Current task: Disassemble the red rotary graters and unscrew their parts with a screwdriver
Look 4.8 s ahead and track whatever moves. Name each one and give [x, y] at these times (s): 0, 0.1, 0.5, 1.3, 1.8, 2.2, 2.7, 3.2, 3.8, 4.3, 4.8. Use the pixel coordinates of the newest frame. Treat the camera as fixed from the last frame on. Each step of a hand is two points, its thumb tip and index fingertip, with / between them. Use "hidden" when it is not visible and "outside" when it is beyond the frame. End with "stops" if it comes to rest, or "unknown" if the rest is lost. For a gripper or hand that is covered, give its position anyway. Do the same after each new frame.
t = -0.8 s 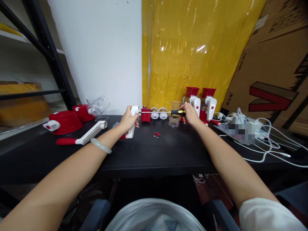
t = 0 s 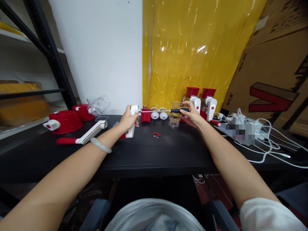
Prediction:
right hand: [180, 111]/[184, 104] [181, 109]/[183, 105] [182, 104]/[183, 110] [180, 107]/[182, 107] [180, 107]/[180, 110] [180, 110]/[181, 107] [181, 104]/[181, 109] [180, 111]/[183, 105] [180, 107]/[180, 110] [184, 106]/[184, 105] [182, 108]/[183, 107]

